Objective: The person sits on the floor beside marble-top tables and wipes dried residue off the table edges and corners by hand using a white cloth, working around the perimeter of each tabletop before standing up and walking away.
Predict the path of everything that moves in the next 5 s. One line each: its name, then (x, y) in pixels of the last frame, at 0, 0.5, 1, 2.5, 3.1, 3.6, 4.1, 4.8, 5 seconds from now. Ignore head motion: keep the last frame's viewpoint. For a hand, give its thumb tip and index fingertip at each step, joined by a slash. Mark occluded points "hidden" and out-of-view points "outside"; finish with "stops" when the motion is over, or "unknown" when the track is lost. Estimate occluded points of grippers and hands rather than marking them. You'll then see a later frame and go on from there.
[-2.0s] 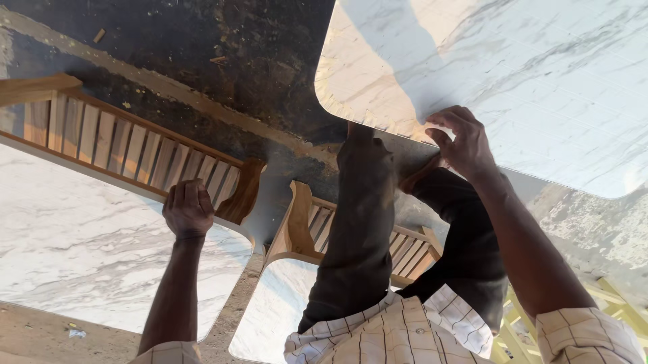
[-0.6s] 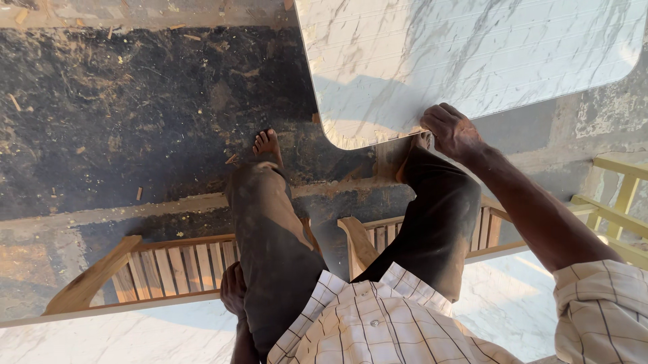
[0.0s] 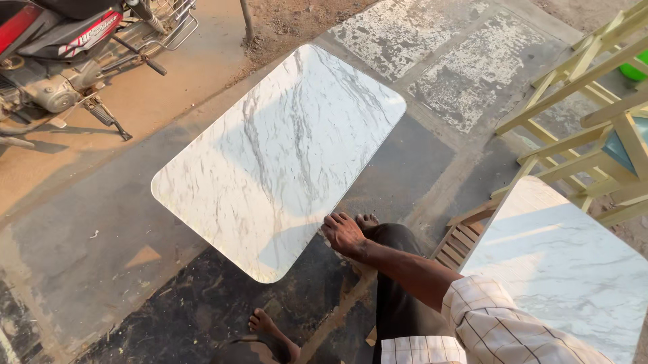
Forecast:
crumpled ball of masking tape: hidden (279, 349) (312, 297) (306, 304) (311, 306) (304, 308) (301, 298) (303, 303) (307, 301)
strip of masking tape: hidden hidden hidden (296, 227) (300, 244) (304, 257) hidden hidden hidden
left hand: (237, 332)/(237, 337) (255, 355)/(266, 337) (290, 294)/(304, 287) (288, 286)/(298, 290) (292, 287)/(302, 291) (286, 302)/(291, 291) (276, 295)/(290, 284) (273, 293)/(287, 280) (279, 288)/(294, 277)
right hand: (318, 229)/(320, 225) (309, 257)/(308, 256) (316, 309)/(327, 302) (294, 229)/(289, 232) (300, 236)/(300, 233) (293, 273)/(292, 260) (309, 301)/(313, 306) (287, 247)/(278, 243) (281, 249)/(273, 248)

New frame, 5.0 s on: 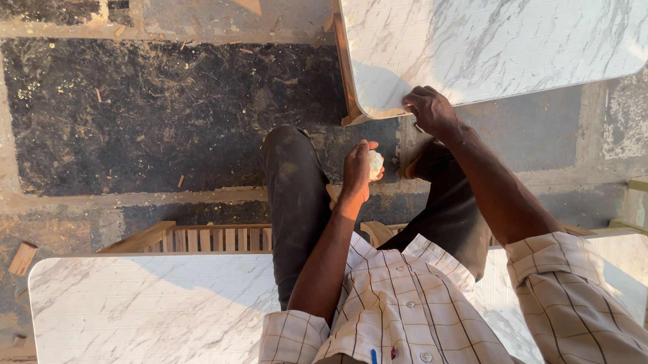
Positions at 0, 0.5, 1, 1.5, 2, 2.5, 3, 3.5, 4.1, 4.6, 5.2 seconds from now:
crumpled ball of masking tape: (375, 165) (376, 165) (375, 163) (378, 163) (366, 151) (368, 159) (372, 158) (373, 135) (378, 147) (377, 148) (376, 152)
left hand: (366, 134)/(380, 138) (368, 140)/(377, 141) (367, 145)/(370, 139) (370, 142)/(381, 142) (355, 130)/(366, 132) (360, 130)/(369, 144) (370, 129)/(377, 140) (368, 107)/(377, 122) (374, 120)/(381, 132) (373, 122)/(380, 132) (370, 129)/(376, 136)
right hand: (399, 104)/(395, 97) (413, 93)/(406, 90) (406, 104)/(397, 95) (383, 136)/(384, 112) (370, 157)/(364, 161) (379, 107)/(375, 98) (362, 103)/(360, 94) (356, 84)/(353, 81) (362, 97)/(355, 93) (369, 90)/(361, 86) (379, 99)/(373, 95)

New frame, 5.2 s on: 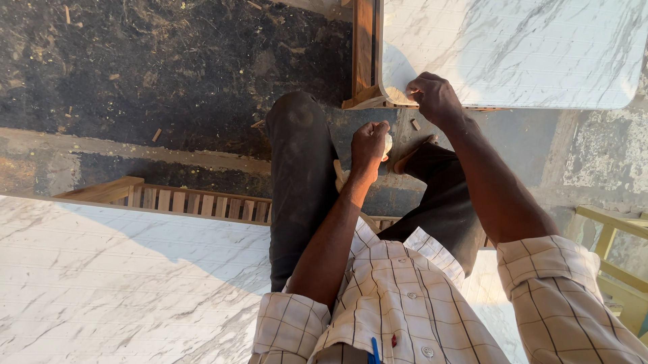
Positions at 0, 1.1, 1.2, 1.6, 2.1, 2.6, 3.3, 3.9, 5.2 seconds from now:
crumpled ball of masking tape: (388, 144) (387, 141) (388, 142) (386, 146) (344, 126) (384, 73) (298, 26) (390, 38) (387, 55)
strip of masking tape: hidden (411, 94) (410, 91) (394, 101) (375, 112) (409, 99) hidden hidden hidden
left hand: (388, 119)/(391, 128) (388, 115)/(391, 126) (389, 115)/(392, 127) (387, 118)/(392, 129) (354, 105)/(336, 106) (380, 54)/(379, 70) (319, 14)/(313, 34) (408, 24)/(391, 48) (400, 57)/(409, 67)
right hand: (404, 89)/(400, 84) (408, 91)/(405, 84) (408, 90)/(404, 85) (409, 109)/(406, 104) (384, 119)/(375, 116) (418, 106)/(412, 114) (309, 35)/(292, 49) (392, 128)/(397, 129) (373, 106)/(374, 103)

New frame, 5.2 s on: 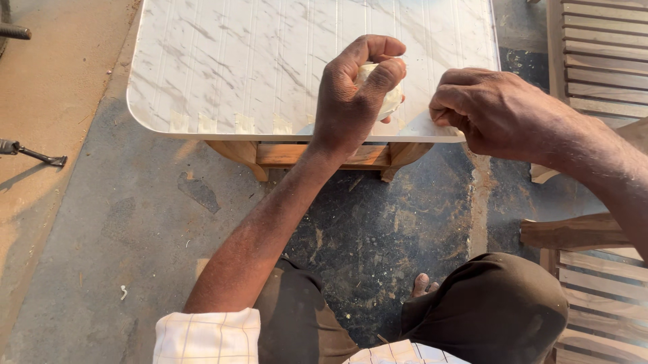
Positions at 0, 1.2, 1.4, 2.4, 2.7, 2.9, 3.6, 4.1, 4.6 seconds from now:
crumpled ball of masking tape: (382, 91) (292, 163) (254, 189) (218, 219) (237, 188) (236, 176) (238, 195) (245, 194) (215, 195)
strip of masking tape: (441, 123) (364, 202) (318, 205) hidden hidden hidden hidden hidden hidden
strip of masking tape: (179, 122) (179, 122) (179, 122) (179, 122) hidden hidden hidden (192, 108) (222, 123)
left hand: (400, 66)/(405, 51) (310, 192)/(317, 128) (265, 250)/(256, 153) (187, 211)/(220, 192) (204, 168)/(235, 165) (224, 173)/(230, 150) (203, 163)/(242, 179) (219, 160)/(241, 164) (176, 176)/(205, 168)
right hand: (453, 114)/(446, 114) (400, 218)/(388, 209) (357, 211)/(341, 207) (223, 155)/(216, 118) (200, 86)/(201, 80) (210, 82)/(213, 87) (208, 81)/(209, 81) (196, 93)/(189, 85) (251, 145)/(232, 126)

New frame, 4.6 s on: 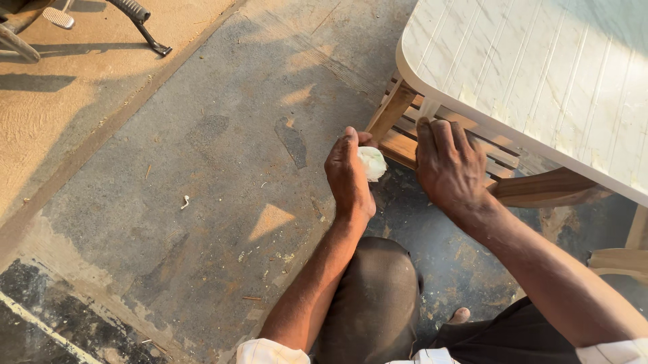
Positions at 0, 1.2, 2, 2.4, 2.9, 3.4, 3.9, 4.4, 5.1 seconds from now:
crumpled ball of masking tape: (371, 164) (379, 183) (412, 181) (407, 173) (375, 153) (387, 160) (384, 181) (397, 189) (378, 201)
strip of masking tape: (468, 95) (468, 95) (468, 95) (473, 95) (437, 114) hidden hidden hidden hidden
left hand: (351, 132)/(371, 137) (353, 140)/(376, 148) (420, 144)/(420, 151) (399, 158)/(409, 149) (362, 142)/(368, 131) (384, 145)/(379, 135) (358, 146)/(387, 158) (404, 172)/(405, 161) (384, 178)/(384, 179)
right hand: (429, 136)/(427, 113) (436, 164)/(454, 144) (466, 86)/(466, 81) (472, 99)/(471, 84) (424, 154)/(428, 137) (401, 175)/(398, 187) (487, 148)/(489, 138) (496, 112)/(484, 108) (444, 127)/(448, 119)

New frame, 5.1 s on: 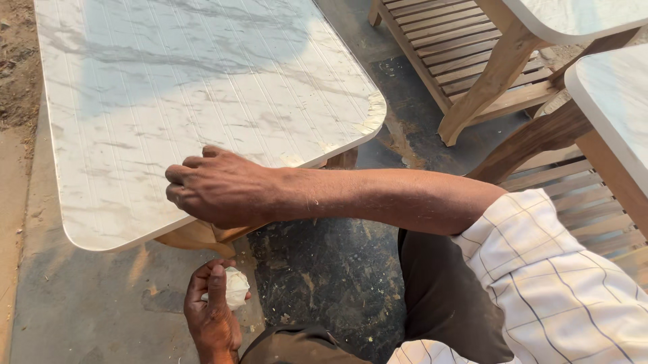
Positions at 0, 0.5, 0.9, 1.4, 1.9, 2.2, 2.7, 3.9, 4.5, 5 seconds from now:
crumpled ball of masking tape: (234, 287) (223, 282) (216, 278) (237, 241) (240, 236) (242, 251) (245, 261) (251, 255) stops
strip of masking tape: hidden hidden hidden (239, 244) (250, 222) (254, 248) hidden hidden hidden hidden
strip of masking tape: (217, 179) (217, 179) (217, 179) (217, 179) (217, 179) (217, 179) (217, 179) hidden (229, 174) (199, 162)
left hand: (216, 269)/(223, 265) (216, 255)/(221, 250) (199, 274)/(199, 264) (218, 246)/(228, 225) (243, 243)/(233, 221) (222, 252)/(219, 228) (192, 249)/(227, 229) (225, 235)/(243, 231) (227, 234)/(245, 231) (220, 235)/(243, 229)
right hand: (196, 206)/(192, 198) (197, 262)/(201, 247) (278, 252)/(277, 246) (248, 226)/(258, 240) (254, 241)/(259, 220) (256, 272)/(240, 229) (255, 250)/(239, 243) (233, 158)/(231, 159) (235, 152)/(227, 149) (235, 162)/(221, 147)

